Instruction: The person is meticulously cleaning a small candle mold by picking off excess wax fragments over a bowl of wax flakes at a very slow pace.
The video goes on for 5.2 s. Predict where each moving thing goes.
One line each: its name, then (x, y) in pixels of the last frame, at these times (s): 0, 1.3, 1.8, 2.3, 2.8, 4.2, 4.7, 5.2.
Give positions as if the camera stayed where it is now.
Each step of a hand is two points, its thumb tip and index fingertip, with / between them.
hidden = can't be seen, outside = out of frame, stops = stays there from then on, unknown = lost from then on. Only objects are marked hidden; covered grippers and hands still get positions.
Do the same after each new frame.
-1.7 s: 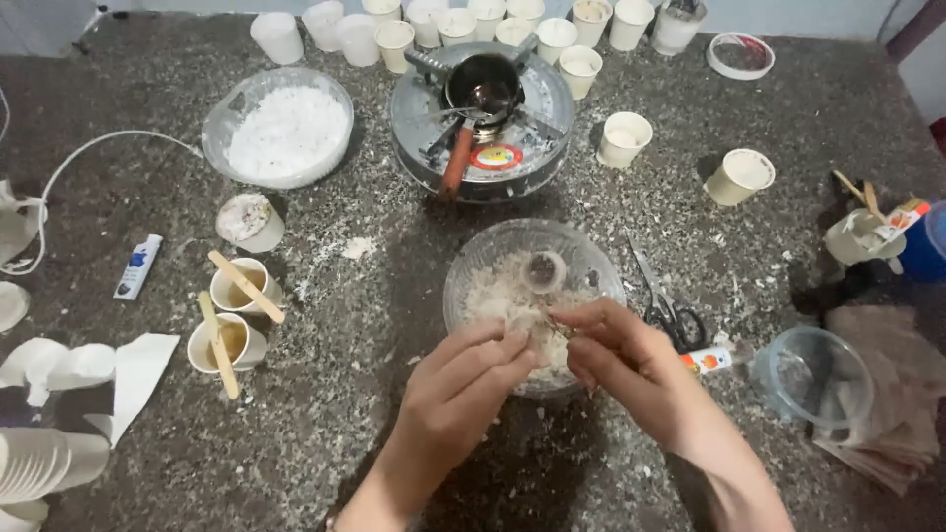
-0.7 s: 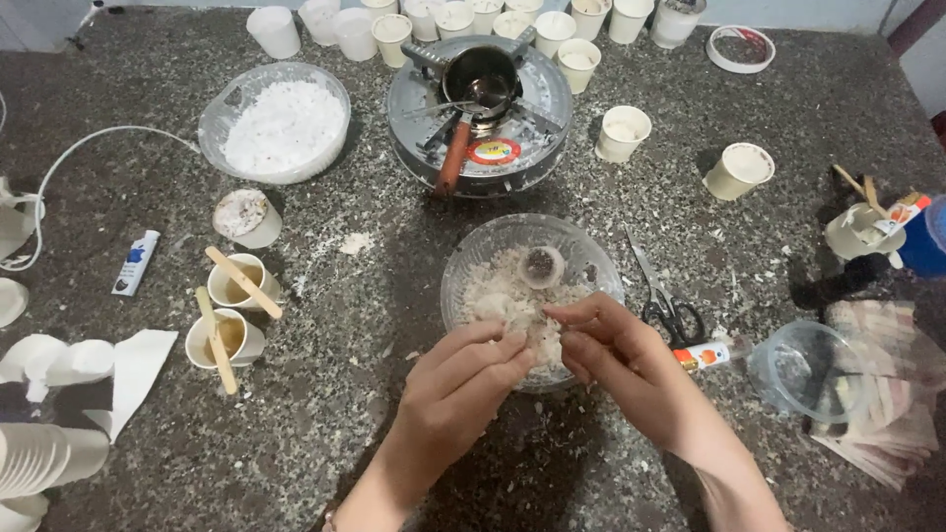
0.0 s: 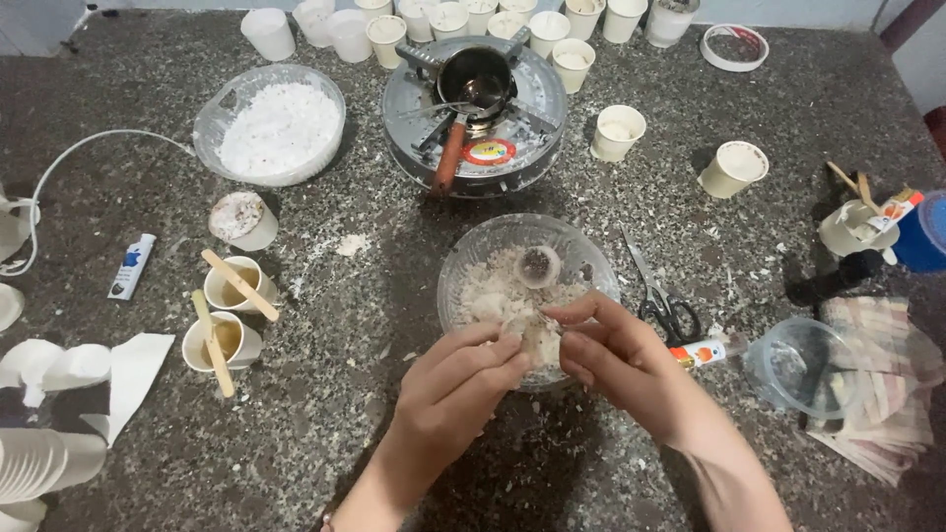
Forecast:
small metal blade: (553, 325) (538, 360) (535, 324) (539, 351) (538, 319) (536, 350) (544, 350) (537, 336)
left hand: (523, 369)/(530, 360) (524, 354)/(517, 349) (515, 363)/(520, 355) (519, 361)/(521, 345) (517, 366)/(528, 349) (508, 351)/(509, 338) (515, 361)/(519, 345) (512, 360)/(514, 344)
right hand: (568, 341)/(545, 325) (554, 369)/(521, 314) (551, 342)/(528, 326) (557, 364)/(525, 314) (554, 335)/(538, 324) (552, 362)/(519, 301) (561, 358)/(536, 312) (556, 349)/(527, 318)

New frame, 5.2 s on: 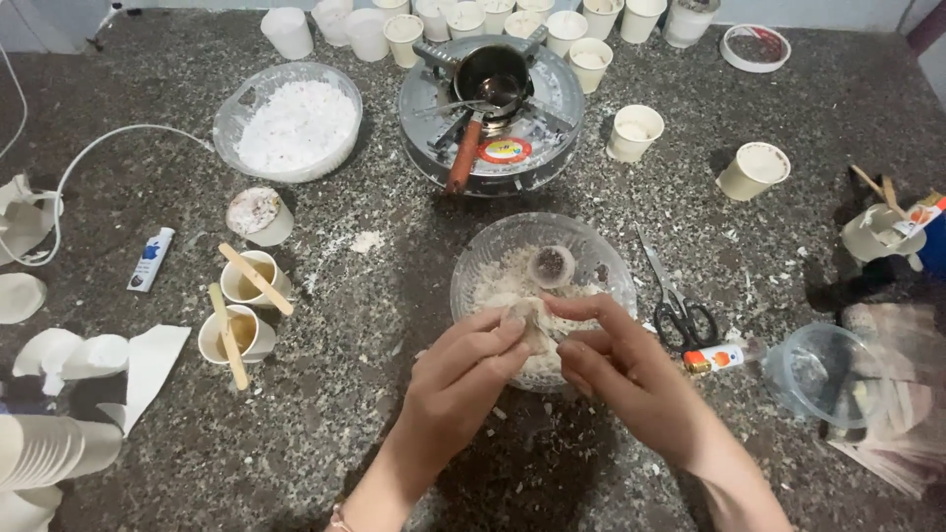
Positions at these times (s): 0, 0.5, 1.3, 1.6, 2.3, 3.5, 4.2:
small metal blade: (551, 335) (557, 337) (557, 346) (563, 319) (567, 320) (556, 317) (559, 334)
left hand: (526, 359)/(528, 343) (539, 361)/(545, 340) (528, 355)/(531, 328) (540, 356)/(548, 334) (541, 362)/(546, 342) (529, 365)/(539, 325) (521, 329)/(516, 311)
right hand: (570, 350)/(541, 317) (570, 346)/(543, 314) (571, 360)/(542, 302) (573, 339)/(545, 315) (581, 333)/(551, 313) (567, 336)/(550, 320) (576, 352)/(541, 325)

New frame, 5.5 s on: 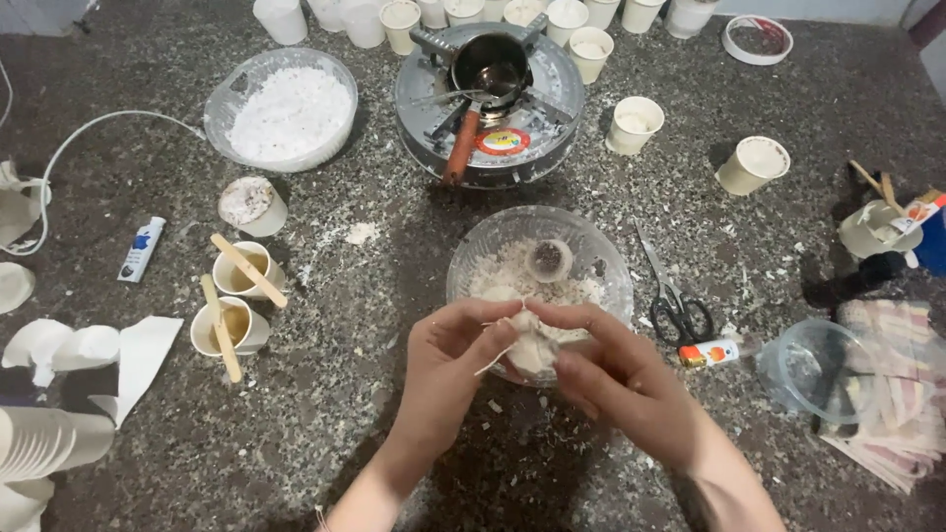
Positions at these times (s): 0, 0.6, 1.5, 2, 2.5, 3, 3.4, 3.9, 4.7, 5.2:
small metal blade: (547, 343) (540, 379) (541, 343) (541, 349) (540, 357) (536, 385) (537, 386) (533, 374) (533, 371) (538, 389)
right hand: (560, 364)/(528, 317) (557, 384)/(522, 309) (557, 362)/(523, 315) (559, 368)/(527, 330) (560, 373)/(524, 320) (555, 393)/(515, 309) (558, 395)/(516, 311) (555, 386)/(523, 337) (553, 384)/(522, 331) (558, 400)/(514, 319)

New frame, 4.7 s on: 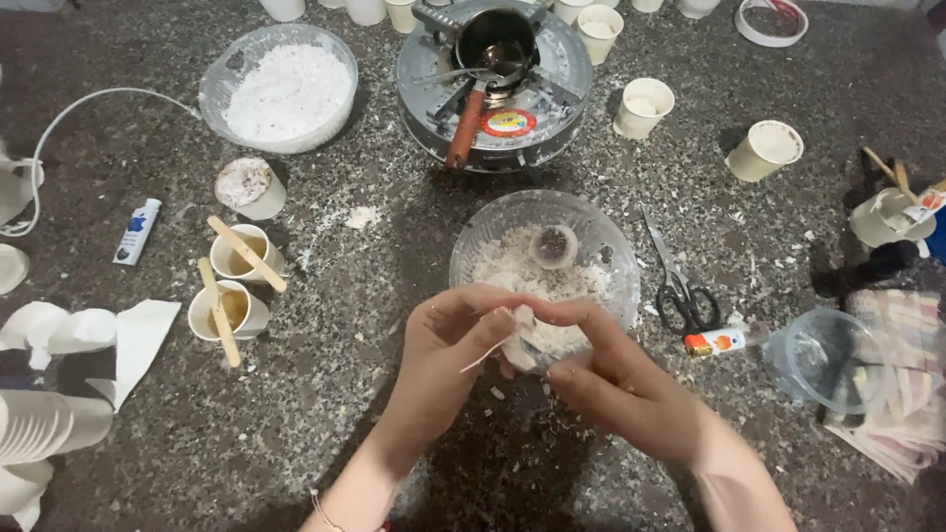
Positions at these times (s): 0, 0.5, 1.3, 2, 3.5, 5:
small metal blade: (538, 358) (544, 376) (540, 349) (534, 368) stops

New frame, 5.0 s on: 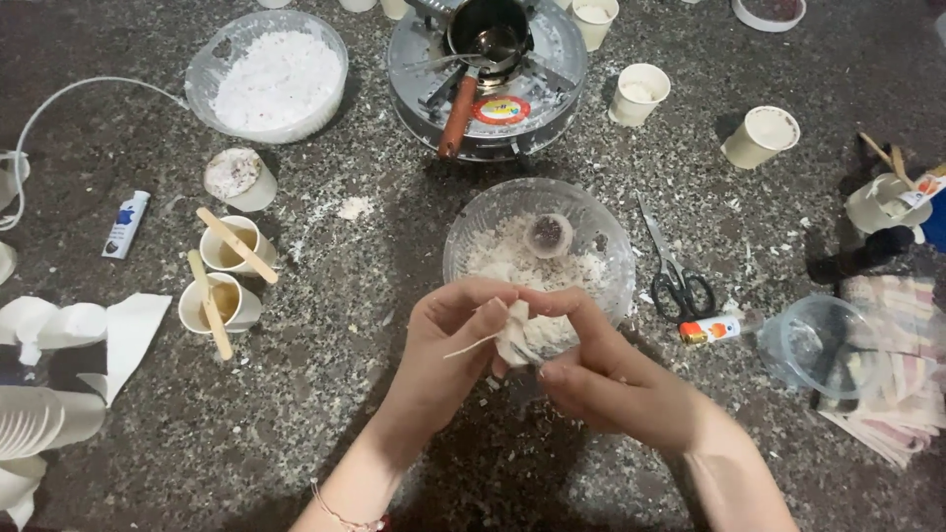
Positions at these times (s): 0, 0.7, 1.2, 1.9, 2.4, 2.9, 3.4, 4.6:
small white wax candle with wick: (514, 332) (548, 251) (520, 260) (532, 283) (527, 280) (525, 274) (536, 287) (503, 247)
small metal blade: (529, 356) (570, 274) (545, 297) (549, 293) (544, 320) (542, 317) (550, 300) (558, 269)
left hand: (501, 309)/(527, 306) (557, 286)/(566, 227) (522, 297)/(524, 222) (535, 318)/(544, 248) (531, 311)/(538, 249) (528, 304)/(534, 241) (536, 318)/(541, 259) (518, 291)/(503, 216)
right hand: (549, 372)/(517, 319) (579, 278)/(561, 237) (562, 319)/(537, 224) (563, 314)/(539, 265) (557, 334)/(529, 243) (555, 331)/(526, 234) (561, 316)/(533, 261) (574, 289)/(545, 231)

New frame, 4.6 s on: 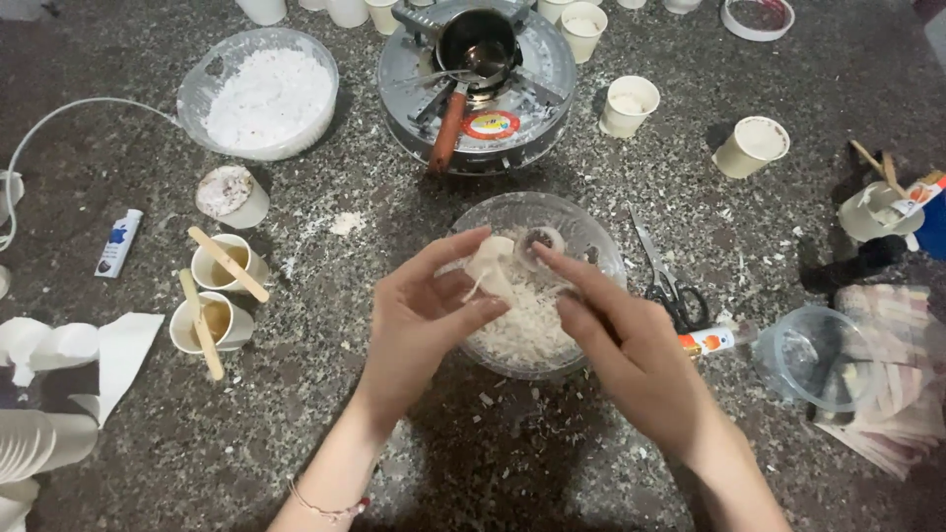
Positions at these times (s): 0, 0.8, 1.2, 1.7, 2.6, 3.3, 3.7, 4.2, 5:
small white wax candle with wick: (492, 266) (513, 283) (488, 275) (492, 304) (492, 318) (495, 314) (493, 313) (493, 311) (481, 314)
small metal blade: (548, 287) (558, 270) (521, 317) (516, 337) (498, 343) (502, 344) (501, 345) (500, 346) (483, 351)
left hand: (508, 309)/(492, 234) (511, 313)/(516, 256) (475, 273)/(516, 242) (473, 281)/(508, 275) (471, 291)/(501, 293) (471, 290)/(499, 292) (469, 291)/(497, 288) (471, 291)/(499, 288) (464, 280)/(494, 295)
right hand: (564, 306)/(535, 248) (576, 299)/(562, 295) (542, 342)/(509, 306) (529, 352)/(520, 252) (517, 362)/(489, 292) (519, 366)/(488, 288) (515, 363)/(485, 284) (516, 365)/(481, 288) (500, 365)/(476, 285)

